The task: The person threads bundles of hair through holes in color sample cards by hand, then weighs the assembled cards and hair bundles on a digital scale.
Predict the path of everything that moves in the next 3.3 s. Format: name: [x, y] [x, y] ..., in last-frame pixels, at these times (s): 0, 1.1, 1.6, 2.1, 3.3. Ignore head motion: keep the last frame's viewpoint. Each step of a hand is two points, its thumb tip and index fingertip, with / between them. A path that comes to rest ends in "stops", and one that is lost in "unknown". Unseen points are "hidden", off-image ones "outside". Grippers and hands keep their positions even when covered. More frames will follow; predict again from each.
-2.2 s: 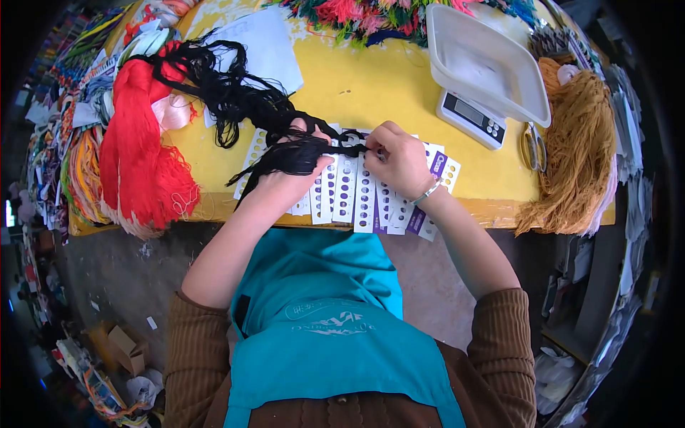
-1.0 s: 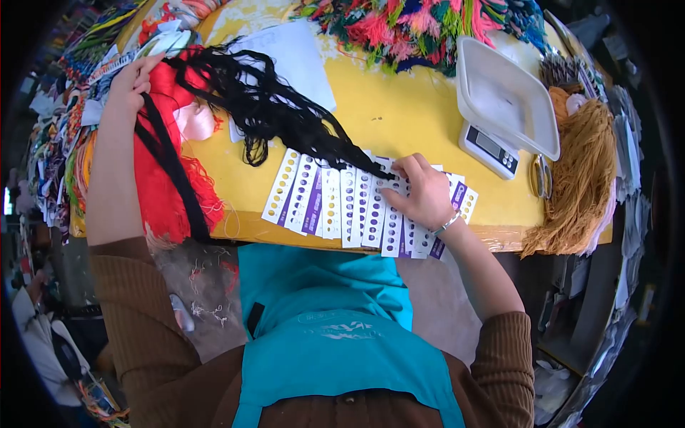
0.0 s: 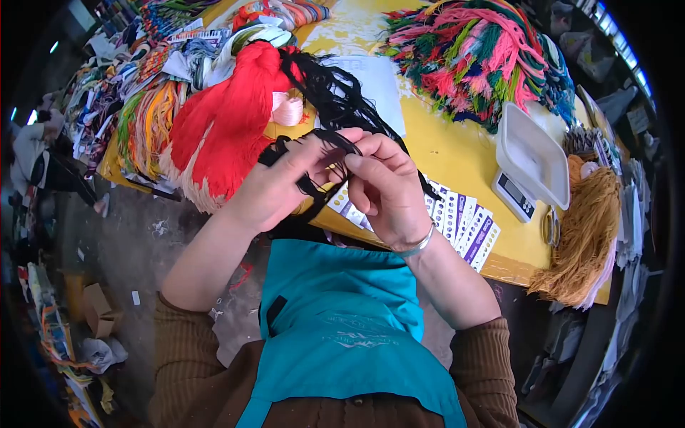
black thread supply hank: [306, 184] [161, 234] hidden hidden [230, 267]
black thread bundle: [340, 141] [359, 16] hidden hidden [538, 169]
left hand: [314, 136]/[354, 136] [127, 242]/[132, 243] unknown

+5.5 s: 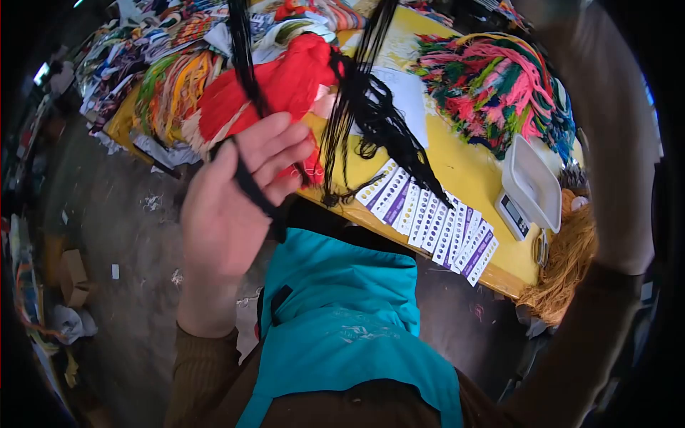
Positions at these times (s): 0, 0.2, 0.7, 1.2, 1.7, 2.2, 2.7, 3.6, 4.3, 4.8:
black thread supply hank: [253, 190] [273, 185] [293, 184] [280, 170] [211, 214] [165, 231] [212, 181] [423, 191] [413, 224] [423, 200]
black thread bundle: [359, 70] [323, 195] [332, 160] [323, 145] [426, 74] [579, 198] [561, 218] [519, 257] [512, 264] [507, 261]
left hand: [220, 143]/[278, 118] [249, 140]/[293, 126] [285, 152]/[321, 148] [286, 147]/[307, 142] [149, 162]/[152, 165] [107, 203]/[110, 201] [161, 123]/[190, 87] [460, 207]/[457, 205] [464, 189]/[459, 198] [468, 201]/[462, 205]
right hand: outside [302, 130]/[295, 146] [317, 170]/[315, 169] [318, 152]/[318, 153] [481, 33]/[470, 27] unknown

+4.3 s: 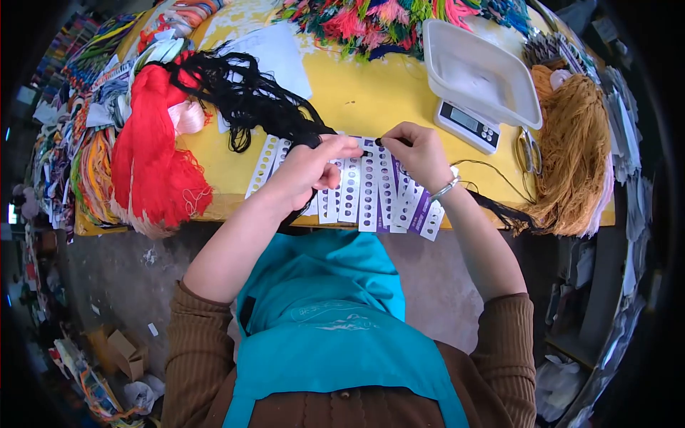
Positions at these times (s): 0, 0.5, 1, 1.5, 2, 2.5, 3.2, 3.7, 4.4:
black thread supply hank: [293, 212] [306, 171] [325, 161] [336, 149] [308, 213] [314, 216] [337, 160] [340, 155] [211, 185]
black thread bundle: [476, 201] [469, 196] [473, 198] [477, 198] [492, 207] [499, 208] [494, 202] [493, 204] [306, 163]
left hand: [344, 137]/[355, 145] [370, 142]/[373, 147] [376, 150]/[380, 144] [380, 150]/[381, 155] [363, 142]/[365, 160] [373, 152]/[368, 158] [384, 155]/[380, 156] [386, 150]/[383, 150] [256, 171]/[256, 163]

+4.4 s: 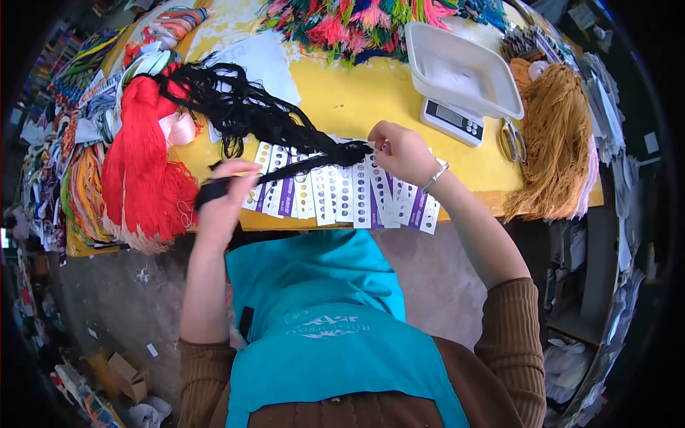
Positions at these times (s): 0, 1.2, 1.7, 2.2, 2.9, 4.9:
black thread supply hank: [210, 193] [196, 201] [140, 172] [146, 194] [160, 221] [196, 321]
black thread bundle: [300, 167] [278, 163] [280, 118] hidden hidden hidden
black thread bundle: hidden hidden hidden hidden [177, 167] [489, 49]
left hand: [254, 176]/[253, 168] [220, 164]/[217, 167] [94, 87]/[99, 84] [118, 136]/[171, 109] [133, 181]/[181, 160] [160, 312]/[165, 318]
right hand: [382, 154]/[376, 141] [370, 165]/[370, 147] [367, 159]/[371, 143] [251, 166]/[247, 145] [186, 179]/[185, 182] outside

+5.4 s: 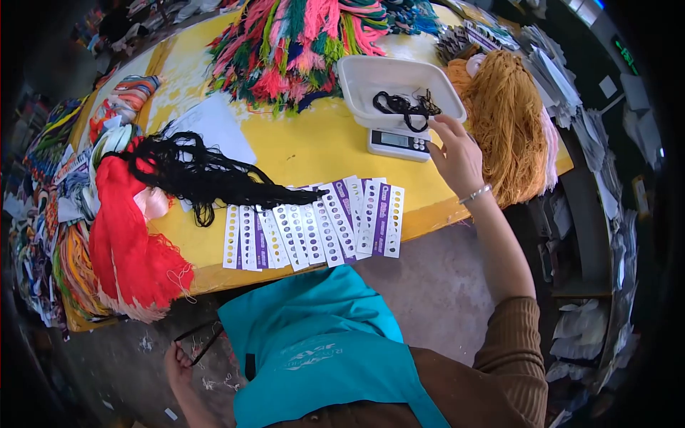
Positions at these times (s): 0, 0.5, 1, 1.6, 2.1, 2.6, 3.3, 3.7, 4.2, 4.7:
black thread supply hank: [199, 340] [192, 327] [221, 316] [245, 279] [245, 274] [171, 316] [181, 316] [274, 235] [295, 220] [296, 212]
black thread bundle: [405, 107] [405, 107] [400, 107] [307, 195] [311, 197] [441, 166] [461, 158] [425, 172] [429, 179] [429, 177]
left hand: [171, 343]/[178, 346] [167, 316]/[186, 308] [207, 297]/[230, 285] [224, 259]/[253, 237] [236, 260]/[260, 238] [115, 312]/[122, 313] [110, 308]/[110, 282] [344, 215]/[346, 195] [354, 188]/[353, 198] [342, 178]/[346, 184]
right hand: [431, 147]/[432, 130] [440, 153]/[447, 137] [412, 130]/[413, 123] [248, 269]/[245, 263] [262, 265]/[260, 266] [506, 151]/[499, 145] [454, 143]/[449, 130] [358, 211]/[359, 211] [360, 206]/[361, 195] [364, 186]/[364, 185]

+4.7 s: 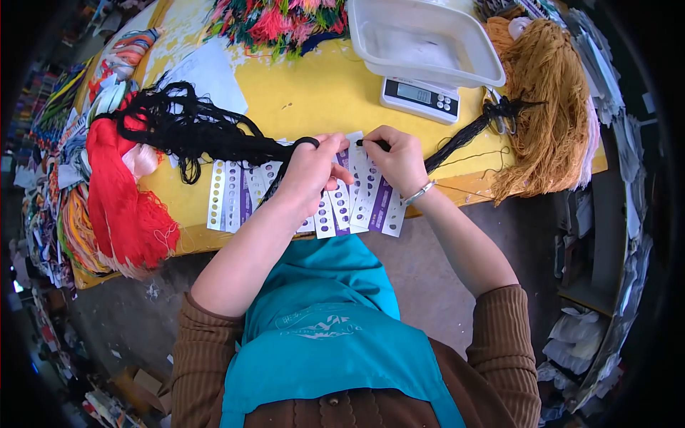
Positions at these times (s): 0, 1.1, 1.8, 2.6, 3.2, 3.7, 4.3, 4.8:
black thread supply hank: [280, 173] [292, 160] [293, 210] [282, 189] [216, 238] [229, 200] [204, 226] [151, 224]
black thread bundle: [452, 146] [453, 143] [451, 144] [452, 143] [248, 178] [290, 170] [254, 168] [243, 133]
left hand: [339, 136]/[346, 142] [357, 145]/[359, 148] [337, 144]/[335, 153] [354, 158]/[360, 148] [156, 192]/[162, 195] [278, 181]/[269, 179] [210, 164]/[212, 166] [116, 147]/[141, 145]
right hand: [369, 146]/[370, 144] [369, 148]/[367, 140] [362, 153]/[364, 146] [364, 154]/[359, 142] [349, 156]/[358, 145] [354, 156]/[351, 149] [347, 165]/[352, 149] [338, 158]/[343, 139]

